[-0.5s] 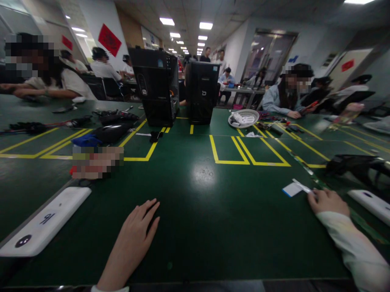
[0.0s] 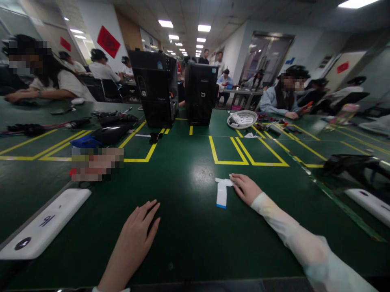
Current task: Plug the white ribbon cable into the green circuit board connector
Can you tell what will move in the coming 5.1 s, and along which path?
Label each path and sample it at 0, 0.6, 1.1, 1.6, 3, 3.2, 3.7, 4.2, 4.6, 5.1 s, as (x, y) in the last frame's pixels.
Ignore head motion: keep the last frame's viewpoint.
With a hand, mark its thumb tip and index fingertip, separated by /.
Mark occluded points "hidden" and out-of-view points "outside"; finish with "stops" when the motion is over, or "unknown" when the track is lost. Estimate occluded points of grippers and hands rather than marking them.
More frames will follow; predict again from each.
white ribbon cable: (222, 189) (170, 223) stops
long green circuit board: (314, 178) (314, 178) (314, 178) (314, 178) (288, 190) (283, 192) (226, 181) (176, 182) stops
left hand: (159, 220)/(160, 203) (148, 211)/(148, 202) (150, 213)/(149, 201) stops
right hand: (234, 185)/(229, 180) (190, 213)/(182, 202) (194, 208)/(187, 191) (295, 172)/(309, 172) (330, 209)/(338, 204) (322, 203)/(328, 200) (260, 189)/(263, 180) (208, 189)/(214, 177) (210, 192)/(214, 179) (213, 190)/(212, 180)

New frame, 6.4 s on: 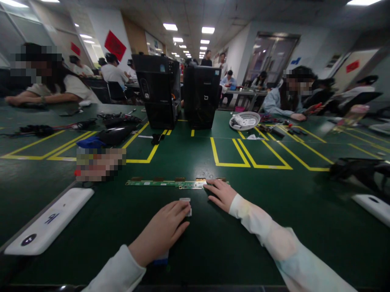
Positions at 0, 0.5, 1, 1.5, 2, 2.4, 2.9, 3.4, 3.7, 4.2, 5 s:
white ribbon cable: (169, 227) (183, 212) (183, 211) (183, 211) (183, 211) (183, 211) (183, 211) (183, 211) (183, 211) (185, 213) (285, 237)
long green circuit board: (178, 183) (178, 183) (178, 183) (178, 183) (178, 183) (178, 183) (178, 183) (178, 183) (178, 183) (180, 185) (271, 202)
left hand: (187, 222)/(194, 208) (203, 216)/(205, 199) (204, 216)/(204, 198) (201, 212)/(204, 198) (203, 211)/(205, 197) (183, 200)/(185, 189) (147, 222)/(152, 206) (153, 217)/(154, 202) stops
right hand: (208, 197)/(203, 186) (208, 197)/(204, 186) (208, 198)/(203, 188) (208, 201)/(203, 188) (208, 200)/(203, 188) (208, 200)/(203, 187) (208, 199)/(203, 187) (205, 200)/(200, 190) (201, 204)/(196, 192) (205, 208)/(199, 194) (314, 247)/(298, 225)

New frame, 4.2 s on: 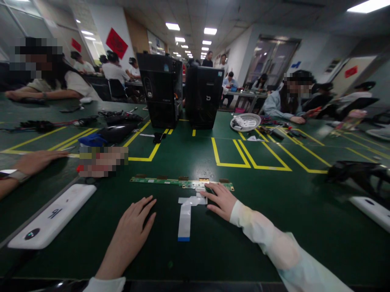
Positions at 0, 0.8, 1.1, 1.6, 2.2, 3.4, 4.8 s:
white ribbon cable: (186, 211) (284, 236) (296, 226) (293, 198) (294, 182) (294, 188) (170, 209)
long green circuit board: (182, 183) (270, 202) (291, 200) (306, 191) (310, 182) (312, 185) (312, 185)
right hand: (206, 207)/(200, 193) (311, 246)/(296, 225) (328, 242)/(313, 224) (314, 212)/(317, 207) (312, 193)/(318, 196) (311, 194)/(314, 197) (187, 209)/(185, 192)

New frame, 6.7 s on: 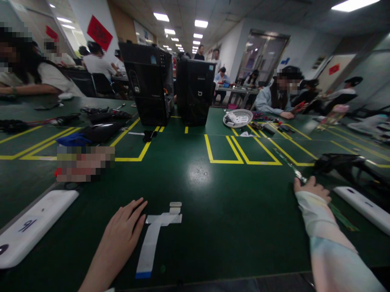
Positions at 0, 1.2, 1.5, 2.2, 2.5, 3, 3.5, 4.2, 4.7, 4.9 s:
white ribbon cable: (154, 232) (154, 232) (154, 232) (154, 232) (154, 232) (154, 232) (166, 227) (178, 213) stops
long green circuit board: (303, 180) hidden hidden (187, 182) (170, 185) (173, 185) stops
left hand: (144, 217)/(145, 202) (145, 218)/(147, 202) (146, 218)/(146, 202) (144, 217)/(146, 202) (143, 217)/(146, 202) (148, 221)/(153, 204) (183, 226)/(190, 209) (200, 220)/(199, 199) (204, 218)/(201, 199) (204, 218)/(200, 199)

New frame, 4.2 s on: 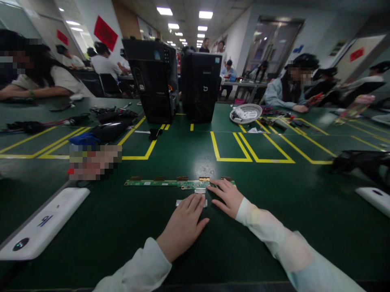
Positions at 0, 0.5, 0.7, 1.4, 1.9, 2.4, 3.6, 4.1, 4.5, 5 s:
white ribbon cable: (185, 212) (186, 212) (185, 212) (185, 212) (186, 213) (186, 213) (277, 227) (293, 199) (301, 183) (305, 186)
long green circuit board: (180, 183) (180, 183) (180, 183) (180, 183) (180, 183) (180, 183) (277, 200) (302, 187) (318, 178) (320, 179)
left hand: (207, 219)/(206, 199) (211, 218)/(208, 198) (211, 218)/(207, 199) (211, 214)/(207, 196) (182, 213)/(183, 196) (145, 219)/(145, 202) (147, 214)/(145, 199) stops
right hand: (212, 201)/(207, 188) (212, 200)/(207, 188) (211, 201)/(206, 187) (213, 203)/(207, 188) (212, 202)/(207, 188) (212, 201)/(205, 187) (306, 244)/(294, 221) unknown

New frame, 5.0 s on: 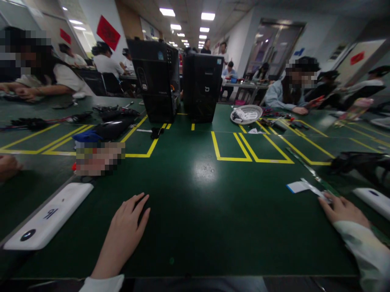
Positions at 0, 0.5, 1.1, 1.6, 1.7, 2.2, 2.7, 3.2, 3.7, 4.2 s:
white ribbon cable: (303, 186) (267, 178) (174, 205) (160, 224) stops
long green circuit board: (318, 179) (318, 179) (318, 179) (318, 179) (318, 179) (318, 179) (314, 179) (286, 195) (230, 180) (187, 179)
right hand: (319, 196)/(326, 195) (283, 186)/(280, 178) (194, 201)/(188, 192) (185, 226)/(176, 201) (192, 215)/(184, 192) (293, 172)/(304, 172) (302, 180)/(314, 182) (294, 208)/(291, 195) (236, 195)/(233, 182) (188, 197)/(192, 181)

